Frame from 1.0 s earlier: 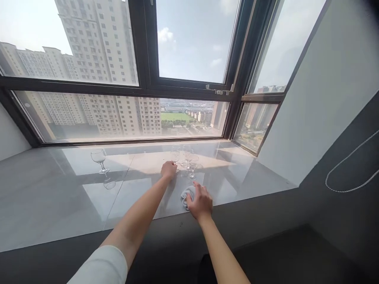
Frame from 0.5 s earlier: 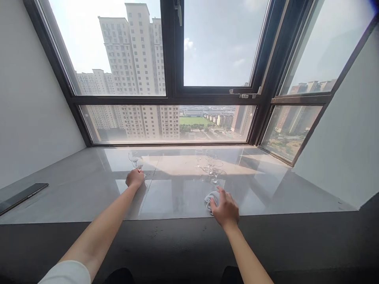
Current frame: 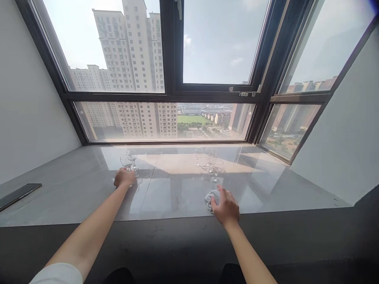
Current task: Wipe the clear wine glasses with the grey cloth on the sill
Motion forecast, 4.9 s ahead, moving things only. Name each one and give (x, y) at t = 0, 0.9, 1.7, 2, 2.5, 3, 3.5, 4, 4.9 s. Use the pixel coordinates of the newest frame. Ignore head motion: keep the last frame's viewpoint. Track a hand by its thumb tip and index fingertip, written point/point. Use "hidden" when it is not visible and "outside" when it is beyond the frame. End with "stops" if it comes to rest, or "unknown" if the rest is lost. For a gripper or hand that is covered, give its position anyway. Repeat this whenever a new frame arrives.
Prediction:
clear wine glass: (214, 171) (215, 172) (123, 174) stops
clear wine glass: (204, 162) (204, 162) (204, 162) (204, 162) (204, 162) (204, 162) (205, 162) (153, 160) (144, 160)
left hand: (134, 170)/(126, 170) (217, 177)/(213, 175) (129, 178)/(128, 184) (126, 178)/(124, 184) (138, 177)/(130, 178) (208, 172)/(202, 168) (203, 167)/(203, 168) (155, 167)/(155, 167) (149, 167)/(144, 164)
right hand: (215, 196)/(217, 187) (216, 195)/(224, 182) (216, 195)/(222, 183) (216, 195)/(221, 183) stops

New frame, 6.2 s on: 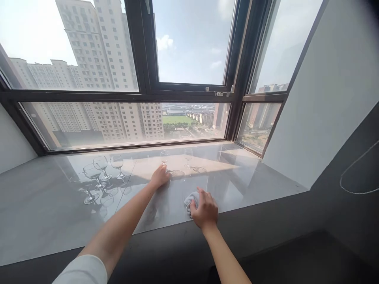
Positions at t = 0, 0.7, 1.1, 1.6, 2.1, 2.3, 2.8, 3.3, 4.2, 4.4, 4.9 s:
clear wine glass: (165, 166) (114, 176) (113, 175) (109, 183) stops
clear wine glass: (188, 159) (188, 159) (188, 159) (188, 159) (188, 159) (188, 159) (147, 173) (107, 187) (104, 188) (116, 191) (131, 196)
left hand: (168, 173)/(167, 166) (124, 185)/(119, 178) (124, 186)/(119, 178) (139, 185)/(133, 178) (194, 169)/(191, 163) (193, 167)/(191, 164) (153, 185)/(154, 184) (117, 198)/(117, 191) (112, 190)/(112, 193) (124, 194)/(124, 197) (137, 204)/(136, 206)

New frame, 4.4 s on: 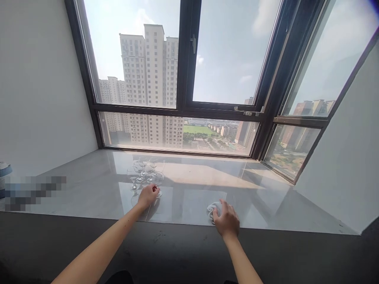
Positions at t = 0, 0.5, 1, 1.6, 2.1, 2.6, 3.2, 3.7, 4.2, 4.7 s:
grey cloth: (214, 211) (214, 211) (214, 207) (164, 186) (162, 187) (162, 187) (164, 187) (166, 188) (175, 171) (166, 181)
clear wine glass: (156, 184) (167, 190) (166, 192) stops
left hand: (159, 188)/(158, 191) (168, 199)/(167, 200) (168, 198)/(168, 199) stops
right hand: (218, 208)/(220, 200) (218, 207)/(220, 200) (218, 209)/(224, 197) (170, 186)/(165, 169) (163, 184)/(167, 169) (165, 184)/(160, 173) (159, 184)/(162, 169) (161, 177)/(165, 168) (180, 157)/(186, 152) (171, 172)/(175, 165)

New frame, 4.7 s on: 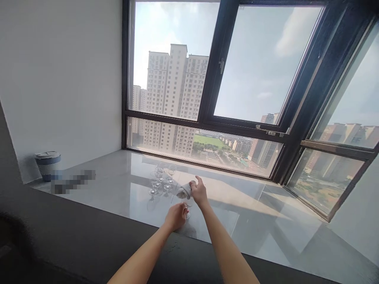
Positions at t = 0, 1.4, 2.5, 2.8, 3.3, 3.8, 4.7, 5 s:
grey cloth: (186, 191) (181, 211) (188, 207) (190, 210) (190, 210) (191, 209) (193, 207) (193, 207)
clear wine glass: (185, 202) (178, 201) (221, 188) (231, 194) (231, 193) (230, 189) stops
left hand: (186, 211)/(187, 211) (179, 198)/(179, 204) (189, 209)/(185, 200) (190, 211)/(186, 205) (192, 213)/(187, 208) (192, 214)/(187, 209) unknown
right hand: (192, 182)/(196, 176) (179, 203)/(188, 189) (214, 178)/(228, 174) (227, 186)/(240, 183) (225, 183)/(237, 181) (225, 181)/(236, 178) (194, 219)/(190, 211) (204, 244)/(196, 226)

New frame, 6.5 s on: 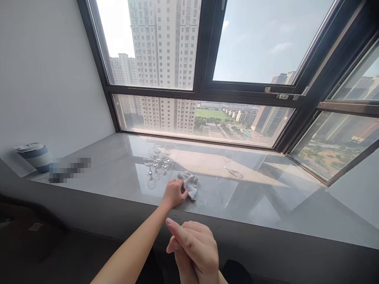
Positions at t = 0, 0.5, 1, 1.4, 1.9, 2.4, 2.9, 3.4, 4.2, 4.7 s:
grey cloth: (189, 185) (189, 185) (188, 185) (188, 183) (189, 183) (191, 184) (192, 184) (176, 174) (173, 173) (173, 175)
clear wine glass: (150, 168) (150, 168) (150, 168) (150, 168) (150, 166) (167, 180) (177, 184) stops
left hand: (187, 190)/(185, 188) (186, 190)/(185, 187) (180, 188)/(183, 189) (155, 175)/(156, 172) (154, 167)/(152, 165) (172, 184)/(170, 184) (179, 191)/(178, 193) (179, 191)/(179, 191) (177, 190)/(180, 187) (176, 190)/(180, 188)
right hand: (178, 244)/(169, 223) (184, 226)/(182, 205) (191, 190)/(194, 175) (191, 192)/(192, 178) (191, 190)/(192, 179) (193, 190)/(195, 180) (196, 190)/(196, 179) (185, 177)/(182, 164) (176, 168)/(172, 160) (171, 174)/(171, 161)

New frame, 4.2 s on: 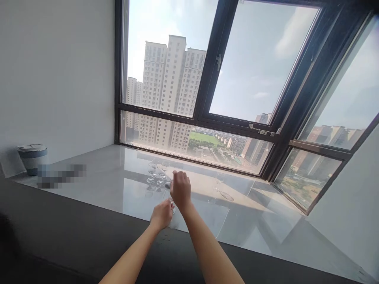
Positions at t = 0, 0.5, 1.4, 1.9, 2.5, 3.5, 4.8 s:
grey cloth: (171, 186) (171, 188) (172, 184) (174, 185) (172, 185) (173, 187) (177, 202)
right hand: (175, 182)/(172, 174) (170, 187)/(171, 174) (164, 187)/(168, 177) (170, 191)/(170, 180) (165, 187)/(169, 178) (188, 175)/(189, 169) (175, 193)/(180, 187)

